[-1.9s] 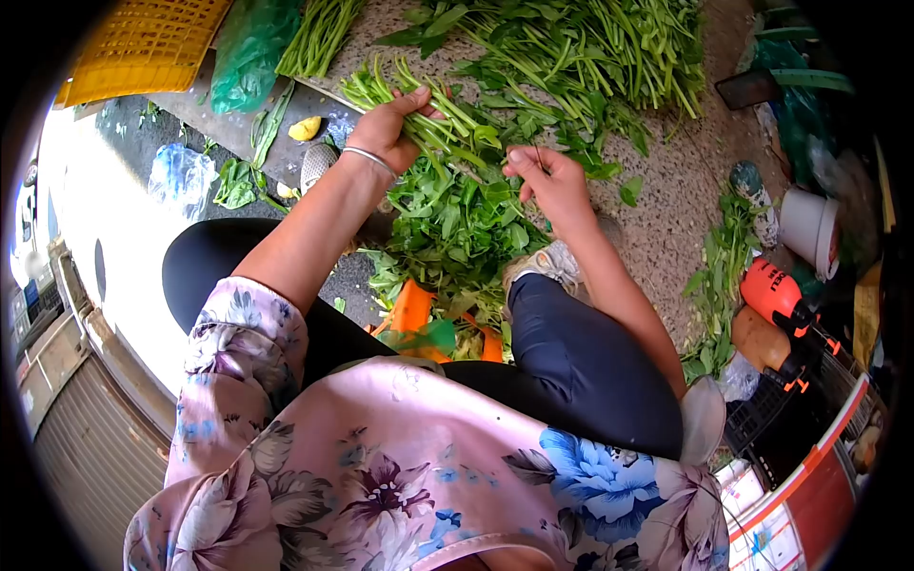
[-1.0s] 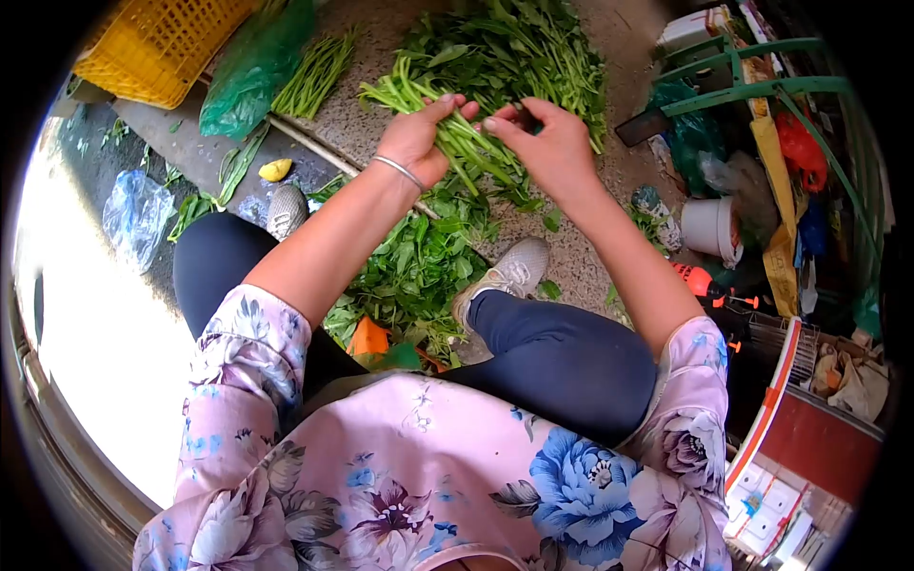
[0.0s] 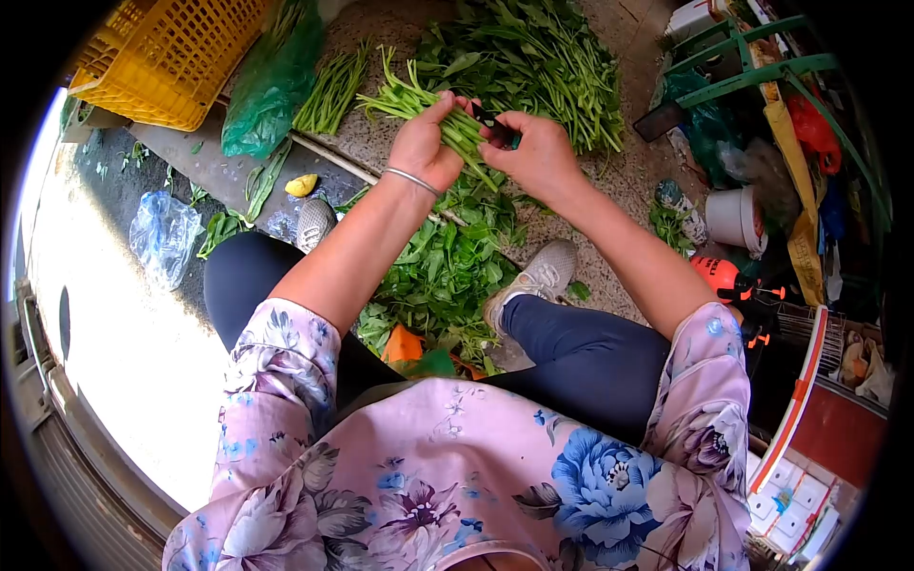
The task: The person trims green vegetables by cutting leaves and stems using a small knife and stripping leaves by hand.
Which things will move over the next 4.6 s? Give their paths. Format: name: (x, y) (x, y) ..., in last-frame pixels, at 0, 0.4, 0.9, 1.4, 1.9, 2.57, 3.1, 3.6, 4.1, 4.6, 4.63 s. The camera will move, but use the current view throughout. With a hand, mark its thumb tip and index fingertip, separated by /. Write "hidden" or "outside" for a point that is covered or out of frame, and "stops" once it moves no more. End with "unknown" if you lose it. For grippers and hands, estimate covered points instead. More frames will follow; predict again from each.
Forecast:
bunch of green stems: (443, 120) (435, 108) (427, 100) (424, 93) (421, 84) (434, 82) (444, 86) (423, 80) (431, 88) (433, 101) (433, 102)
small green-handled knife: (496, 126) (528, 115) (483, 108) (506, 112) (523, 105) (557, 148) (534, 173) (541, 152) (519, 113) (526, 118) (527, 118)
left hand: (442, 94)/(455, 96) (420, 78)/(439, 76) (434, 79)/(453, 80) (415, 66)/(423, 65) (405, 55)/(413, 55) (420, 48)/(418, 46) (443, 58)/(441, 57) (434, 53)/(427, 50) (449, 64)/(438, 62) (442, 68)/(433, 69) (438, 69)/(432, 70)
right hand: (483, 149)/(488, 137) (502, 126)/(507, 116) (459, 128)/(464, 119) (469, 118)/(473, 113) (486, 110)/(490, 103) (547, 92)/(527, 95) (504, 97)/(503, 92) (499, 139)/(499, 139) (490, 122)/(497, 119) (496, 120)/(501, 125) (500, 118)/(504, 123)

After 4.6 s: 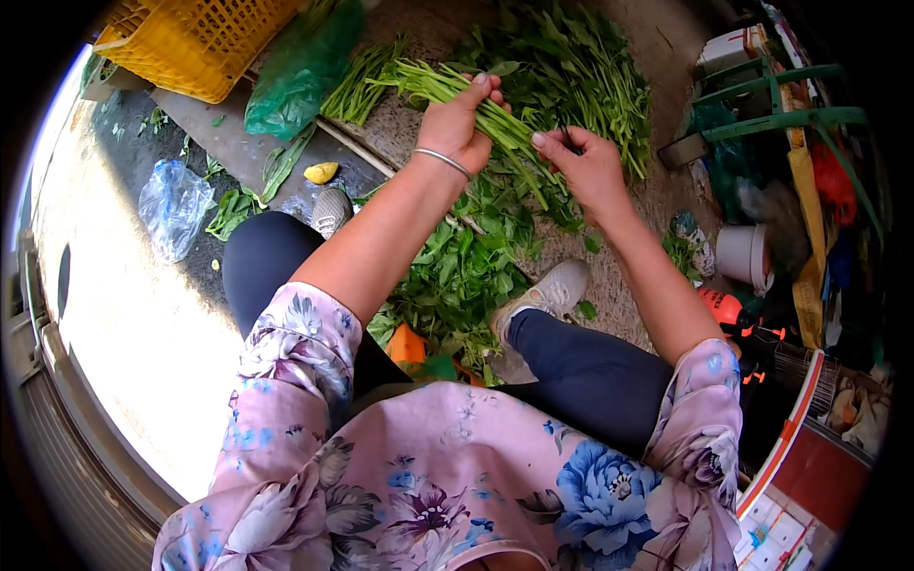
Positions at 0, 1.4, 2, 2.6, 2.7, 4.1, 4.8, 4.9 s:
bunch of green stems: (476, 110) (467, 184) (464, 170) (465, 165) (461, 164) (432, 177) (456, 174) (455, 175)
small green-handled knife: (567, 140) (545, 194) (532, 204) (509, 182) (509, 181) (506, 151) (521, 199) (520, 195)
short leafy green stalk: hidden (519, 163) (499, 159) (500, 162) (499, 162) hidden hidden hidden
long leafy green stalk: hidden hidden hidden hidden hidden (486, 139) (479, 166) (481, 167)
left hand: (485, 78)/(478, 77) (493, 178)/(486, 174) (493, 175)/(481, 165) (492, 181)/(483, 168) (490, 183)/(481, 169) (458, 170)/(450, 171) (484, 180)/(478, 175) (485, 187)/(478, 179)
right hand: (541, 136)/(543, 142) (528, 173)/(521, 175) (525, 170)/(507, 167) (512, 187)/(500, 172) (518, 191)/(507, 181) (498, 168)/(501, 163) (519, 164)/(490, 167) (516, 164)/(490, 164)

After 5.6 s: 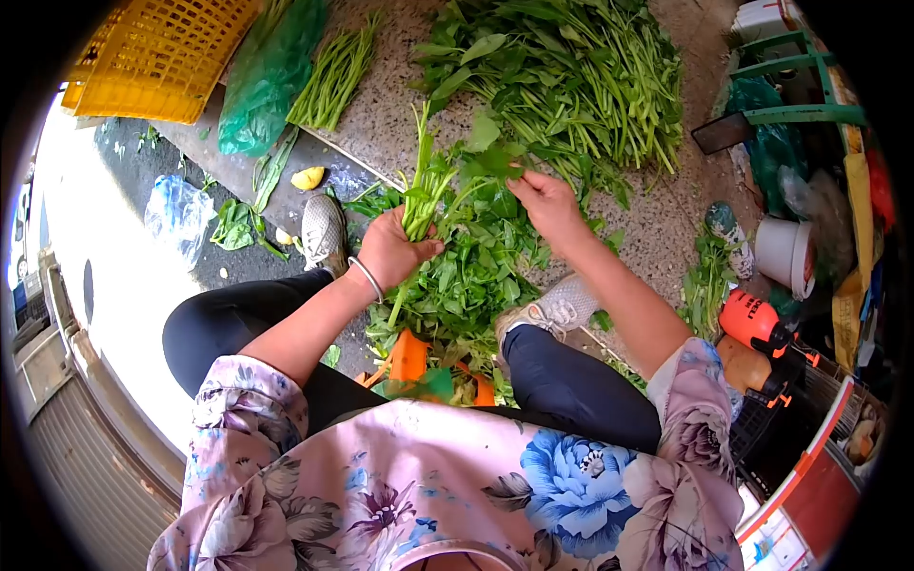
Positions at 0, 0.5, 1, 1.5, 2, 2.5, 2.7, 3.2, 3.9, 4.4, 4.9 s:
bunch of green stems: (420, 211) (428, 236) (389, 205) (394, 205) (401, 209) (407, 212) (413, 211) (409, 198) (420, 222) (415, 223) (418, 209)
small green-handled knife: (517, 171) (533, 237) (536, 164) (534, 151) (534, 160) (536, 192) (538, 213) (507, 237) (537, 196) (523, 209) (509, 221)
long leafy green stalk: (454, 200) (463, 231) hidden hidden hidden hidden hidden hidden hidden hidden hidden
thick leafy green stalks: hidden hidden hidden hidden hidden (495, 141) (468, 159) (436, 172) (461, 207) (458, 207) (459, 184)
left hand: (442, 246)/(428, 233) (426, 274)/(418, 258) (416, 207)/(415, 197) (418, 198)/(415, 189) (422, 202)/(422, 193) (425, 199)/(426, 195) (433, 196)/(435, 194) (433, 181)/(438, 175) (450, 231)/(447, 218) (446, 231)/(441, 219) (453, 228)/(438, 214)
right hand: (508, 181)/(502, 168) (505, 200)/(485, 211) (547, 175)/(546, 154) (549, 163)/(554, 153) (554, 171)/(559, 154) (520, 189)/(524, 188) (507, 220)/(502, 213) (478, 247)/(472, 240) (533, 158)/(529, 175) (535, 189)/(541, 200) (484, 187)/(493, 198)

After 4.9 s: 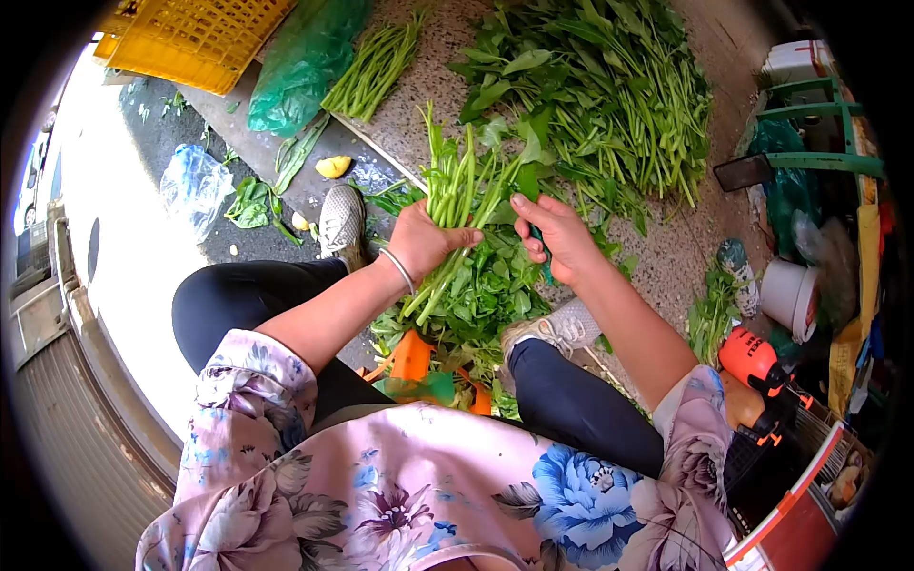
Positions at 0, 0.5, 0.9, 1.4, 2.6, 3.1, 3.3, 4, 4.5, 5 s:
bunch of green stems: (448, 211) (449, 216) (465, 221) (468, 223) (442, 205) (466, 224) (473, 224) (475, 240) (454, 217) (467, 218)
small green-handled knife: (537, 236) (559, 227) (575, 222) (600, 246) (583, 197) (538, 263) (520, 267) (584, 239) (566, 209) (520, 235)
thick leafy green stalks: (493, 193) (495, 199) (513, 218) hidden hidden hidden hidden hidden hidden hidden
thin green stalk: hidden hidden hidden hidden hidden (525, 226) (497, 198) (515, 238) hidden hidden
left hand: (482, 235)/(468, 219) (475, 238)/(463, 220) (474, 259)/(469, 231) (462, 264)/(462, 241) (460, 201)/(466, 188) (490, 212)/(488, 214) (501, 214)/(502, 213) (496, 264)/(500, 244) (480, 213)/(477, 207) (494, 211)/(492, 209)
right hand: (518, 199)/(523, 211) (537, 265)/(543, 255) (573, 194)/(568, 209) (577, 243)/(572, 238) (578, 202)/(588, 199) (515, 266)/(523, 267) (497, 278)/(507, 274) (574, 205)/(547, 201) (564, 218)/(570, 207) (498, 247)/(506, 243)

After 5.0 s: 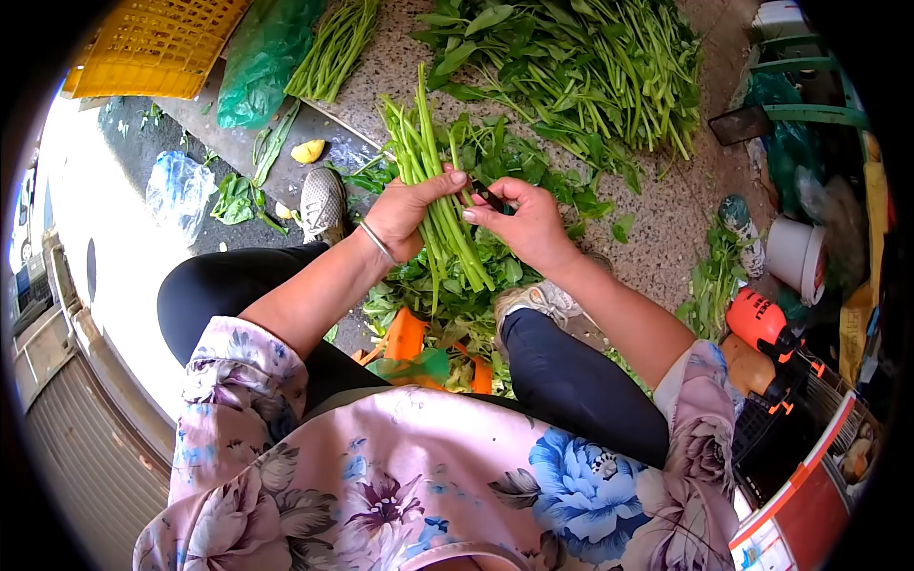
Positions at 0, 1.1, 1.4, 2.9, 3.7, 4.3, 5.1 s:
bunch of green stems: (431, 186) (407, 190) (413, 191) (440, 216) (461, 211) (468, 287) (425, 78)
small green-handled knife: (491, 198) (552, 146) (548, 156) (553, 185) (625, 298) hidden hidden
long leafy green stalk: hidden hidden (506, 107) (475, 220) hidden hidden hidden
left hand: (458, 174)/(458, 173) (431, 180)/(434, 172) (430, 171)/(434, 172) (464, 237)/(463, 224) (494, 211)/(496, 188) (498, 243)/(480, 204) (445, 30)/(439, 20)
right hand: (469, 214)/(478, 208) (556, 164)/(566, 154) (547, 170)/(552, 167) (536, 145)/(508, 147) (605, 288)/(591, 273) (640, 450)/(633, 435) (722, 192)/(719, 187)

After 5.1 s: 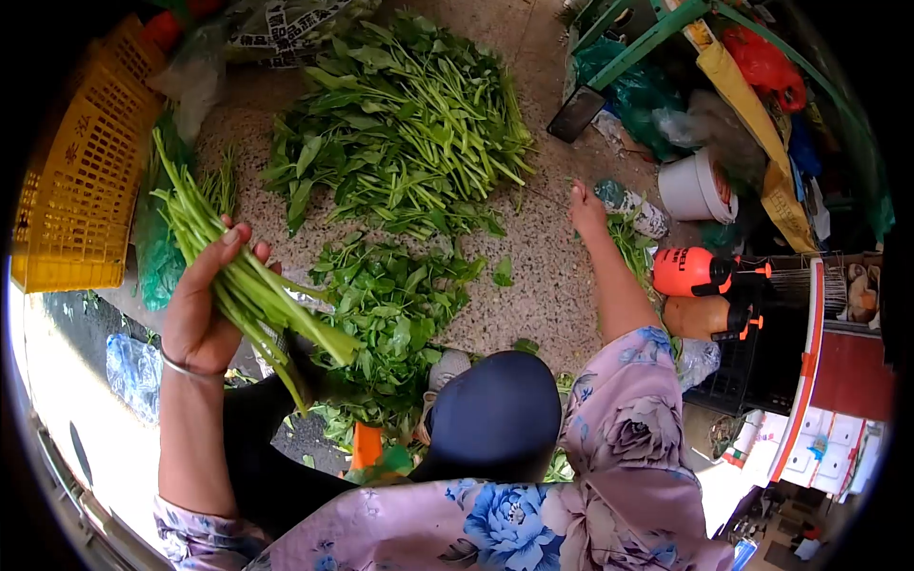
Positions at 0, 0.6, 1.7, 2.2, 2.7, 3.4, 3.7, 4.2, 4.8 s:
bunch of green stems: (236, 271) (251, 219) (221, 267) (211, 277) (234, 250) (252, 253) (193, 253) (191, 253) (207, 251)
small green-handled knife: hidden hidden (423, 294) (342, 205) (305, 194) (327, 193) (357, 173) (254, 260) (265, 251)
left hand: (229, 236)/(231, 220) (242, 193)/(246, 181) (178, 230)/(189, 215) (192, 243)/(191, 229) (252, 227)/(271, 212) (258, 236)/(253, 216) (200, 223)/(196, 215) (214, 226)/(223, 217) (231, 229)/(241, 218)
right hand: (574, 189)/(572, 185) (576, 123)/(578, 120) (409, 216)/(384, 209) (354, 151)/(332, 153) (310, 147)/(284, 161) (338, 135)/(308, 162) (299, 187)/(308, 185) (272, 270)/(263, 251) (281, 266)/(286, 253)

